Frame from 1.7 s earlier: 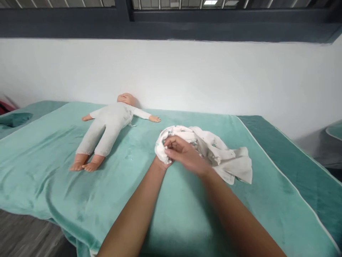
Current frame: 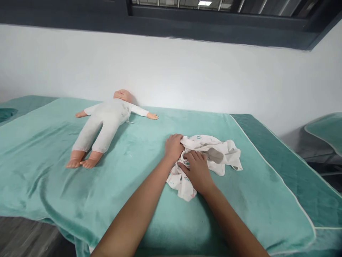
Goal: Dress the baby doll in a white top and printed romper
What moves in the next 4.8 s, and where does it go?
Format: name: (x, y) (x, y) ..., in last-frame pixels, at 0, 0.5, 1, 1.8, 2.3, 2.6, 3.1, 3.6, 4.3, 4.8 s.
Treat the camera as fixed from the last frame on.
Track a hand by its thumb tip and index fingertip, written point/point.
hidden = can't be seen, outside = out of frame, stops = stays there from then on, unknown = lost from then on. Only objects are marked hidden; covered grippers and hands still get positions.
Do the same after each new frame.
white baby top: (214, 151) (187, 146) (184, 148) (181, 148) (179, 147) (177, 147) (157, 135) (169, 144) (166, 149) (188, 144)
printed romper: (184, 178) (227, 180) (218, 170) (253, 174) (252, 177) (266, 179) (266, 179) (270, 168) (260, 172) (260, 172)
left hand: (183, 143)/(183, 138) (167, 133)/(164, 130) (165, 131)/(166, 131) (156, 126)/(163, 127) unknown
right hand: (180, 162)/(183, 160) (248, 158)/(259, 167) (210, 159)/(217, 147) (254, 164)/(261, 163) (250, 166)/(258, 153) (196, 150)/(198, 136) (183, 134)/(181, 127) (245, 175)/(239, 168) (181, 142)/(178, 144) (223, 124)/(211, 123)

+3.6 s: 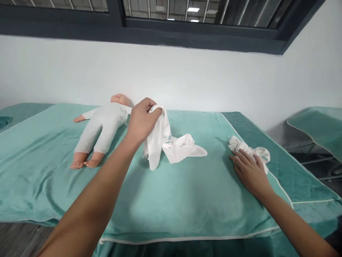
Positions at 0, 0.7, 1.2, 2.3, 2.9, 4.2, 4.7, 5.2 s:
white baby top: (166, 141) (163, 147) (181, 142) (170, 158) (172, 148) (172, 147) (172, 146) (175, 148)
left hand: (157, 109)/(156, 110) (158, 103)/(164, 98) (156, 118)/(162, 115) (162, 143)/(163, 140) (158, 132)/(153, 124) unknown
right hand: (233, 164)/(229, 158) (176, 136)/(173, 138) (209, 119)/(200, 119) (173, 145)/(173, 138) (179, 132)/(184, 123) (179, 131)/(182, 126) (177, 139)/(177, 135) (203, 125)/(206, 125)

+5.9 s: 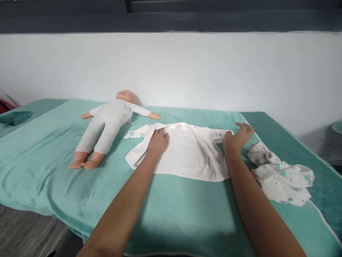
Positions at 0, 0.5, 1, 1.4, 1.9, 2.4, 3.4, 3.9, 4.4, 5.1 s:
white baby top: (182, 151) (182, 152) (178, 152) (177, 152) (174, 151) (175, 152) (178, 151) (180, 152) (175, 151) (175, 151)
right hand: (229, 132)/(235, 122) (213, 127)/(214, 122) (170, 137)/(176, 129) (172, 136)/(179, 128) (168, 141)/(175, 131) (153, 140)/(157, 130) (151, 143)/(158, 133) (149, 158)/(153, 144) (180, 141)/(187, 132) (170, 140)/(174, 131)

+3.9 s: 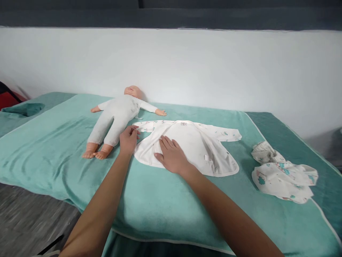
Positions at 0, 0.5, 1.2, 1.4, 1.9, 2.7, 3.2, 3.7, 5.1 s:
left hand: (136, 130)/(139, 128) (142, 137)/(146, 136) (158, 157)/(151, 165) (157, 156)/(150, 165) (152, 151)/(155, 145) (148, 132)/(147, 133) (145, 134)/(146, 131) (146, 134)/(145, 132) (142, 133)/(145, 126)
right hand: (156, 152)/(160, 139) (186, 138)/(192, 129) (176, 136)/(180, 128) (176, 132)/(182, 124) (187, 140)/(193, 132) (194, 143)/(194, 134) (207, 135)/(210, 131) (216, 131)/(216, 129) (199, 139)/(200, 131)

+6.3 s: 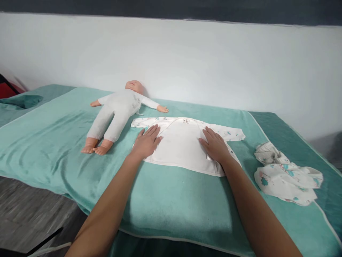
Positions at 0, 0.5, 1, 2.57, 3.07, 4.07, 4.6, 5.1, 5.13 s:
baby doll: (122, 103) (122, 103) (122, 100) (191, 128) (195, 128) (200, 129) stops
white baby top: (183, 144) (177, 145) (177, 145) (177, 145) (171, 148) stops
left hand: (161, 137)/(161, 127) (146, 127)/(147, 119) (111, 107)/(113, 107) (175, 132)/(177, 131) (166, 128)/(162, 125) (150, 120)/(150, 119) (160, 121)/(161, 123) (159, 123)/(158, 123) (159, 123)/(158, 123)
right hand: (201, 138)/(202, 130) (194, 129)/(196, 122) unknown

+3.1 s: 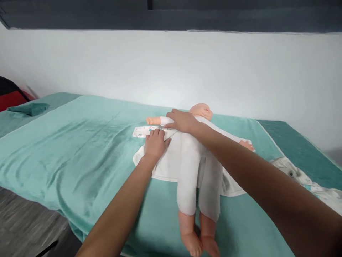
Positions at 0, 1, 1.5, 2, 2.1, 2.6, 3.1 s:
baby doll: (199, 139) (206, 141) (205, 141) (207, 140) (207, 141) (198, 138) (190, 140)
white baby top: (174, 158) (177, 161) (177, 161) (175, 159) (175, 159) (219, 171) (215, 172)
left hand: (168, 138)/(165, 134) (152, 129)/(152, 129) (162, 131)/(164, 133) (161, 132)/(160, 132) (161, 133)/(161, 132) (171, 123)/(170, 125) (176, 115)/(175, 117)
right hand: (165, 124)/(170, 122) (169, 134)/(176, 131) (167, 129)/(173, 129) (225, 128)/(224, 130) (225, 129)/(225, 131) (212, 130)/(215, 123) (203, 135)/(205, 124)

